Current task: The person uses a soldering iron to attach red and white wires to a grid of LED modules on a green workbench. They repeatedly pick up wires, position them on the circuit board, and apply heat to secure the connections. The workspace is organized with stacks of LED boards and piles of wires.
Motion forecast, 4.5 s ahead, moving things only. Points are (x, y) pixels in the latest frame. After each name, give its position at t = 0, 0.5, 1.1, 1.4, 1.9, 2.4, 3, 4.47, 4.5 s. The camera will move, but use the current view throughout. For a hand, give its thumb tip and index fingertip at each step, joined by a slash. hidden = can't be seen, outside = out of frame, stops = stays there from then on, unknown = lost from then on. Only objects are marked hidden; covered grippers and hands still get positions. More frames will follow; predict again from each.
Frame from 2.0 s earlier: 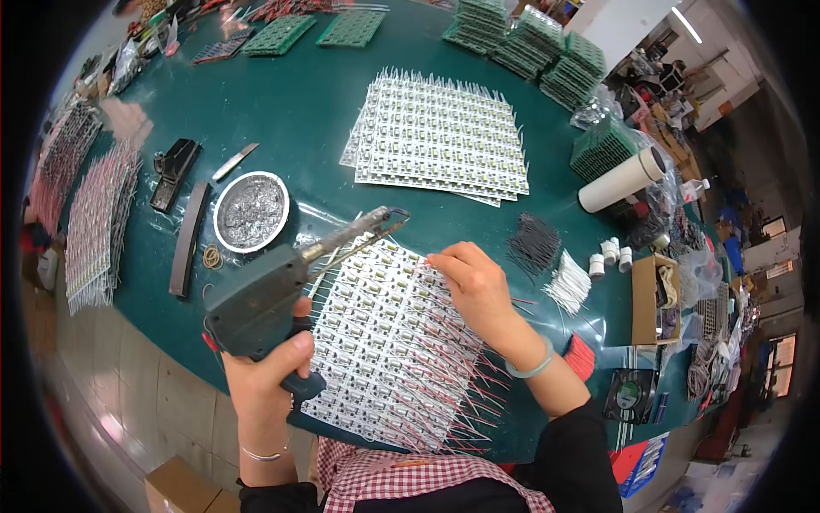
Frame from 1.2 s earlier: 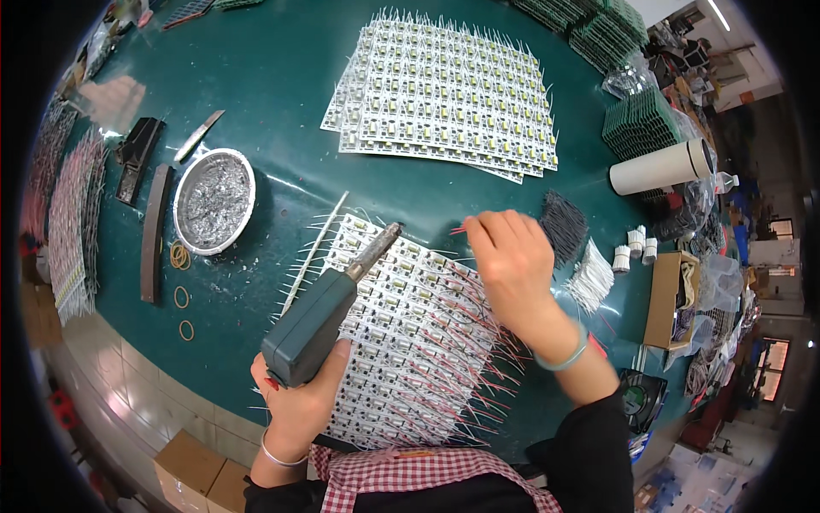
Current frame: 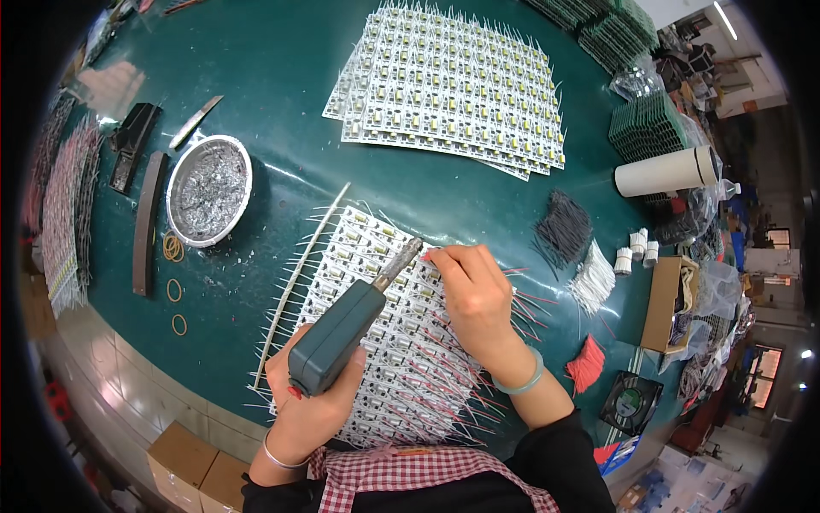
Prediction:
dark green soldering gun: (343, 330) (349, 328) (357, 327) (350, 329) (358, 329) (288, 322) (324, 343) (326, 358) (326, 360)
small bunch of red wires: (429, 256) (425, 255) (428, 254) (427, 254) (426, 255) (426, 256) (424, 272) (417, 287) (416, 288)
left hand: (360, 349)/(348, 333) (362, 349)/(351, 337) (364, 348)/(349, 348) (361, 347)/(348, 347) (363, 350)/(346, 344) (335, 363)/(305, 312) (349, 373)/(333, 350) (343, 378)/(336, 362) (343, 378)/(335, 362)

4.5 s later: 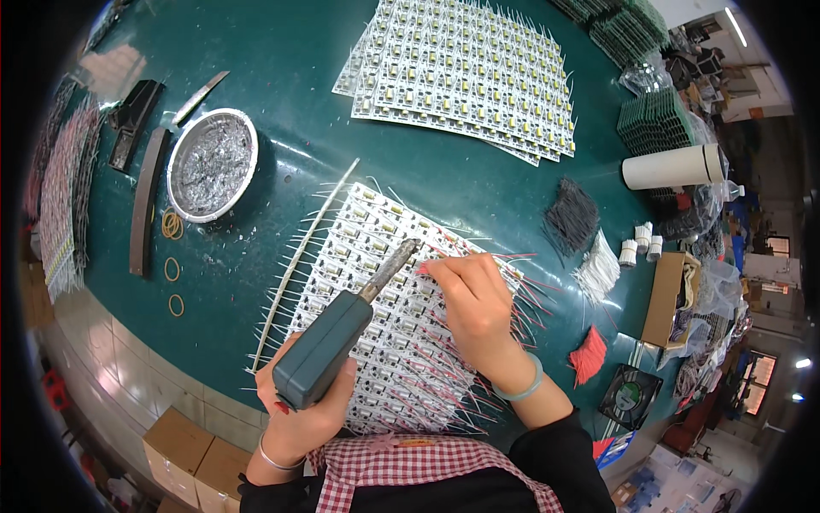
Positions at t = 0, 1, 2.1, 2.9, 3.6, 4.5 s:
dark green soldering gun: (329, 341) (347, 351) (328, 362) (337, 367) (326, 371) (328, 383)
small bunch of red wires: (424, 269) (421, 269) (414, 283) (413, 285) (413, 286) (404, 302)
left hand: (346, 361)/(339, 344) (348, 368)/(334, 363) (339, 383)/(330, 364) (342, 383)/(331, 374) (337, 389)/(328, 375) (335, 398)/(326, 390)
right hand: (446, 288)/(434, 264) (441, 288)/(430, 266) (435, 303)/(428, 281) (432, 302)/(425, 287) (434, 304)/(424, 287) (424, 317)/(415, 302)

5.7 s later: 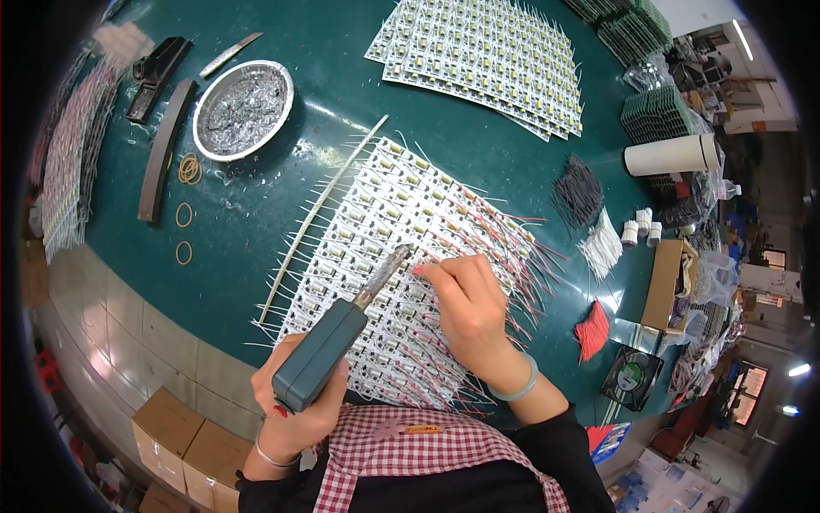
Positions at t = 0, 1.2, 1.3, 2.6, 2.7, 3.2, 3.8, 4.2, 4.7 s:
dark green soldering gun: (327, 348) (335, 355) (329, 356) (321, 357) (321, 357) (319, 367) (329, 368) (313, 372) (309, 373)
small bunch of red wires: (418, 269) (414, 271) (415, 271) (413, 270) (413, 271) (404, 288) (407, 286) (404, 286) (405, 296)
left hand: (339, 365)/(328, 348) (340, 370)/(331, 364) (338, 370)/(329, 362) (336, 373)/(328, 358) (335, 372)/(325, 357) (331, 382)/(320, 367) (335, 383)/(326, 375) (328, 386)/(319, 371) (323, 389)/(315, 373)
right hand: (439, 289)/(432, 269) (435, 292)/(424, 270) (436, 292)/(425, 270) (432, 292)/(424, 272) (432, 291)/(424, 271) (427, 305)/(416, 287) (427, 308)/(414, 286) (424, 305)/(415, 287) (429, 315)/(417, 297)

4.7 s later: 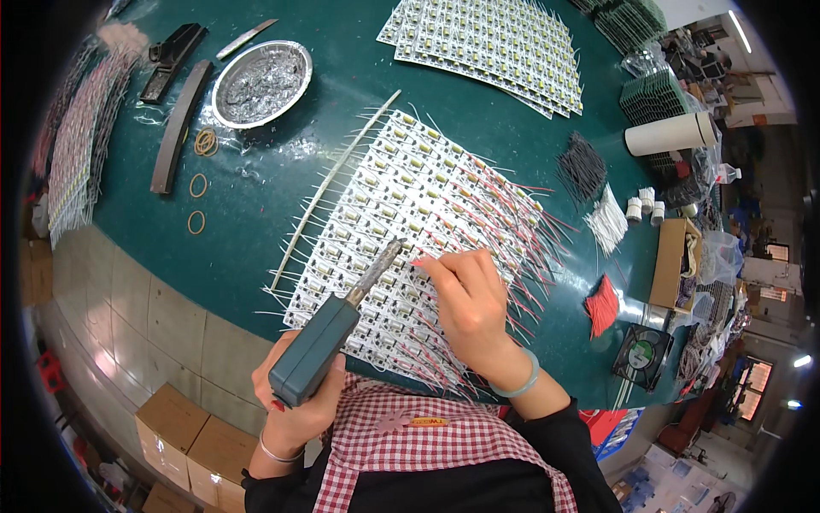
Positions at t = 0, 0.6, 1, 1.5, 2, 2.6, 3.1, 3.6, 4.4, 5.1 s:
dark green soldering gun: (320, 342) (325, 352) (329, 352) (315, 354) (257, 296) (302, 220) (252, 327) (278, 354) (314, 363) (306, 372)
small bunch of red wires: hidden hidden hidden hidden hidden hidden (579, 302) (418, 288) (403, 286) (402, 286)
left hand: (335, 360)/(326, 342) (336, 368)/(326, 355) (338, 365)/(327, 356) (332, 368)/(324, 357) (289, 316)/(278, 302) (297, 280)/(285, 265) (286, 352)/(254, 314) (307, 378)/(285, 344) (329, 379)/(321, 366) (324, 386)/(314, 370)
right hand: (442, 282)/(431, 261) (433, 288)/(418, 269) (430, 291)/(419, 268) (429, 295)/(418, 272) (434, 292)/(435, 279) (551, 320)/(553, 323) (557, 325)/(561, 321) (438, 302)/(426, 289) (419, 307)/(411, 287) (419, 309)/(411, 287)

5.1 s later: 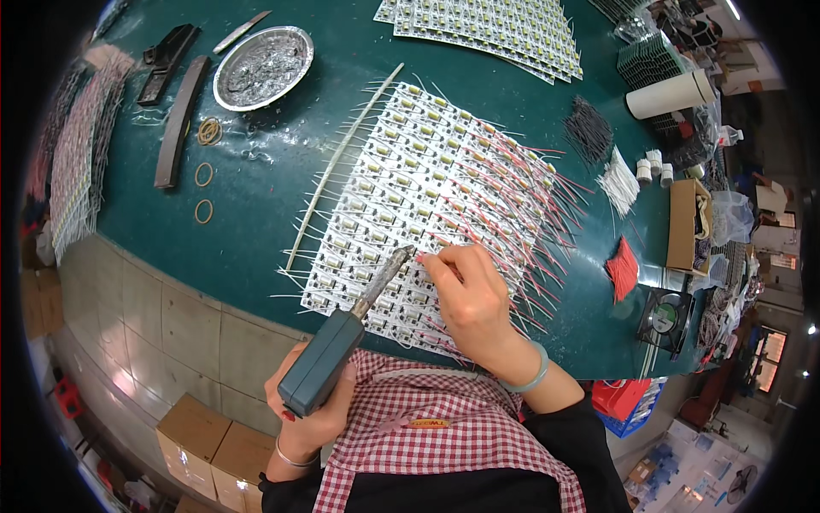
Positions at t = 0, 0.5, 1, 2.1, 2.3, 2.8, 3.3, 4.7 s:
dark green soldering gun: (327, 357) (330, 366) (334, 367) (320, 378) (323, 381) (331, 379) (319, 386) (327, 380)
small bunch of red wires: (422, 258) (417, 273) (416, 272) (414, 291) stops
left hand: (347, 370)/(336, 353) (346, 379)/(337, 364) (346, 379)/(338, 365) (341, 389)/(329, 373) (340, 394)/(330, 379) stops
right hand: (440, 280)/(430, 257) (438, 296)/(426, 272) (436, 293)/(424, 271) (435, 308)/(423, 287) (431, 311)/(417, 290) (426, 308)/(415, 289) stops

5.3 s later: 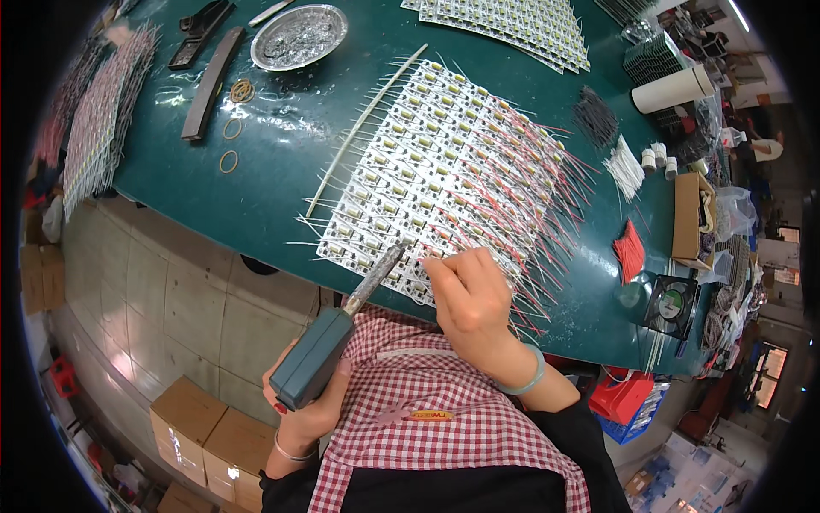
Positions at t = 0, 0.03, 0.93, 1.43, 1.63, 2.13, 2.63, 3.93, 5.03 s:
dark green soldering gun: (319, 351) (319, 352) (336, 352) (329, 355) (336, 351) (324, 356) (319, 365) (310, 367) (268, 226)
small bunch of red wires: (424, 262) (424, 262) (418, 262) (417, 262) (417, 262) (418, 262) (420, 268) (408, 280) hidden
left hand: (343, 364)/(330, 346) (343, 365)/(331, 347) (347, 362)/(338, 353) (344, 369)/(336, 355) (347, 365)/(341, 354) (345, 370)/(335, 356) (341, 375)/(329, 360) (334, 379)/(322, 364) (286, 281)/(278, 277)
right hand: (438, 277)/(431, 258) (437, 280)/(430, 262) (435, 283)/(423, 265) (434, 282)/(424, 265) (432, 282)/(422, 264) (434, 282)/(424, 265) (429, 282)/(424, 270) (415, 288)/(412, 283) (597, 174)/(598, 173)

